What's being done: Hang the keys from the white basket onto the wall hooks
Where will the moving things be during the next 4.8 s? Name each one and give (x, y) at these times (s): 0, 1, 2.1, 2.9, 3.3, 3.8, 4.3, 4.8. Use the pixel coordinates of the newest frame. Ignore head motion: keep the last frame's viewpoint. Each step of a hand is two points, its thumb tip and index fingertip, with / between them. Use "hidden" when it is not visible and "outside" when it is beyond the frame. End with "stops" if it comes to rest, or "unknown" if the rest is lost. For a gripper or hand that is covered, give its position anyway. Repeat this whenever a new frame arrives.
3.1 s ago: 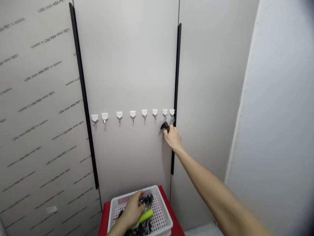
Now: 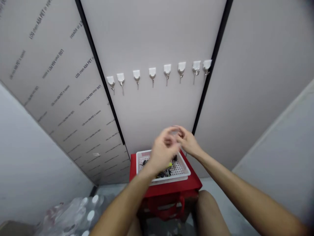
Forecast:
left hand: (171, 142)/(165, 123) (155, 141)/(148, 124) (147, 161)/(149, 155) (147, 104)/(156, 125) (149, 113)/(156, 133) (160, 159)/(159, 160) (164, 157)/(166, 153) (172, 166)/(168, 154)
right hand: (173, 136)/(171, 126) (168, 141)/(165, 127) (173, 154)/(168, 149) (178, 100)/(176, 120) (171, 109)/(171, 127) (173, 155)/(170, 154) (174, 154)/(171, 155) (172, 156)/(169, 158)

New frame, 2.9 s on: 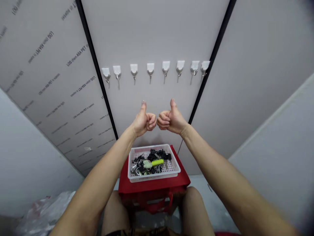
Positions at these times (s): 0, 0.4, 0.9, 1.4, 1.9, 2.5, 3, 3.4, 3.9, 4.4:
keys with long silver clasp: hidden hidden hidden hidden hidden (164, 136) (171, 139) (169, 140) (200, 97) (197, 96)
left hand: (143, 100)/(150, 122) (144, 110)/(149, 130) (152, 156)/(151, 157) (156, 155)/(159, 151) (164, 163)/(160, 151) (164, 141)/(163, 134) (164, 137)/(164, 132) (174, 133)/(176, 134) (200, 105)/(203, 95) (191, 110)/(191, 100)
right hand: (174, 98)/(170, 118) (166, 107)/(165, 125) (165, 152)/(162, 152) (166, 152)/(163, 153) (164, 154)/(161, 155) (171, 133)/(171, 133) (180, 138)/(178, 138) (174, 138)/(171, 136) (207, 81)/(203, 85) (203, 82)/(203, 84)

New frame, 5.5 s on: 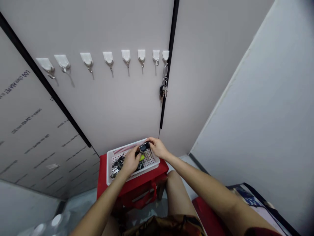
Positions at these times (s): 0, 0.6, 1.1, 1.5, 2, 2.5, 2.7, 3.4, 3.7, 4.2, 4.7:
black keys with silver clip: (144, 147) (146, 148) (145, 139) (156, 122) (158, 80) (155, 87) stops
black-headed keys on a ring: hidden hidden hidden hidden hidden hidden hidden (136, 151) (134, 146) (135, 139) (143, 89)
left hand: (140, 154)/(142, 146) (144, 147)/(146, 145) (150, 137)/(150, 137) (160, 126)/(157, 116) (159, 86)/(163, 73) (125, 141)/(127, 135) (124, 158)/(126, 152) (127, 157)/(128, 151) (133, 150)/(135, 144) (133, 138)/(134, 136) (140, 96)/(143, 84)
right hand: (149, 143)/(145, 144) (152, 143)/(150, 144) (151, 145)/(147, 140) (159, 116)/(156, 116) (156, 64)/(156, 68) (146, 125)/(144, 122) (139, 151)/(135, 148) (138, 145)/(137, 145) (136, 140)/(134, 139) (137, 137)/(135, 138) (142, 77)/(140, 79)

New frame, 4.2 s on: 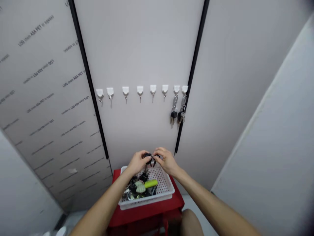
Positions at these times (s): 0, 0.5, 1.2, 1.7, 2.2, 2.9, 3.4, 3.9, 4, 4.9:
black-headed keys on a ring: (152, 159) (164, 116) (164, 106) stops
neon green keychain with black strap: (149, 184) (149, 184) (149, 184) (149, 184) (150, 176) (153, 162) (148, 176) (153, 176) (152, 172) (149, 132)
left hand: (150, 157)/(152, 156) (163, 122)/(166, 112) (138, 157)/(140, 152) (140, 183)/(143, 178) (138, 179)/(141, 177) (142, 171)/(143, 173) (145, 166)/(145, 165) (155, 161)/(156, 154) (156, 152)/(157, 148) (146, 128)/(146, 121)
right hand: (154, 158)/(152, 158) (165, 106)/(163, 108) (161, 134)/(159, 132) (147, 187)/(145, 183) (152, 172)/(151, 175) (157, 159)/(156, 161) (153, 176)/(145, 172) (152, 147)/(152, 146) (154, 139)/(155, 138) (151, 109)/(154, 106)

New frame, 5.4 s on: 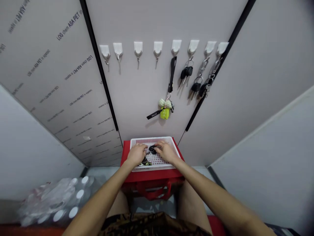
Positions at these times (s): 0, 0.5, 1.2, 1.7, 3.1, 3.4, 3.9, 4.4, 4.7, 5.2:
keys with round black fob: (153, 149) (149, 149) (153, 111) (155, 71) (156, 75) stops
keys with oval brass charm: (146, 163) (146, 163) (146, 163) (146, 163) (143, 158) (143, 154) (142, 138) (140, 87) (137, 77) (136, 84)
left hand: (145, 151)/(148, 148) (146, 153)/(149, 149) (152, 112)/(152, 105) (151, 75)/(151, 69) (140, 152)/(143, 148) (144, 146)/(146, 146) (143, 129)/(145, 132) (136, 80)/(136, 75) (133, 75)/(136, 67) (133, 137)/(137, 132)
right hand: (155, 149)/(154, 147) (152, 150)/(152, 151) (157, 104)/(157, 107) (160, 61)/(158, 65) (150, 146)/(148, 147) (148, 141)/(147, 140) (150, 134)/(147, 132) (141, 71)/(139, 77) (138, 62)/(134, 66) (144, 138)/(141, 137)

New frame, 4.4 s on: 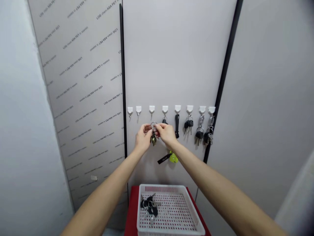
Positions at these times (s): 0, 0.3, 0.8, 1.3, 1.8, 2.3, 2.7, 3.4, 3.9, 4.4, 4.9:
keys with oval brass charm: (154, 136) (151, 127) (150, 131) stops
small black key bunch: (147, 202) (147, 202) (147, 202) (149, 202) (149, 179) (136, 120) (139, 127) stops
black and silver key bunch: (153, 211) (153, 211) (153, 211) (153, 211) (153, 211) (153, 211) (153, 211) (151, 204) (139, 174) (126, 119) (129, 124)
left hand: (151, 131)/(151, 127) (149, 126)/(151, 120) (144, 181)/(148, 176) (143, 199)/(148, 195) (150, 176)/(153, 174) (136, 125)/(137, 119) (135, 132)/(136, 126) (141, 206)/(147, 198) (142, 177)/(143, 168) (129, 119)/(129, 123) (133, 160)/(132, 159)
right hand: (155, 125)/(153, 129) (152, 117)/(150, 120) (155, 184)/(151, 182) (152, 201)/(151, 202) (150, 169)/(151, 170) (139, 115)/(139, 114) (142, 121)/(139, 118) (154, 202)/(153, 204) (141, 169)/(140, 172) (130, 115)/(127, 115) (147, 154)/(142, 150)

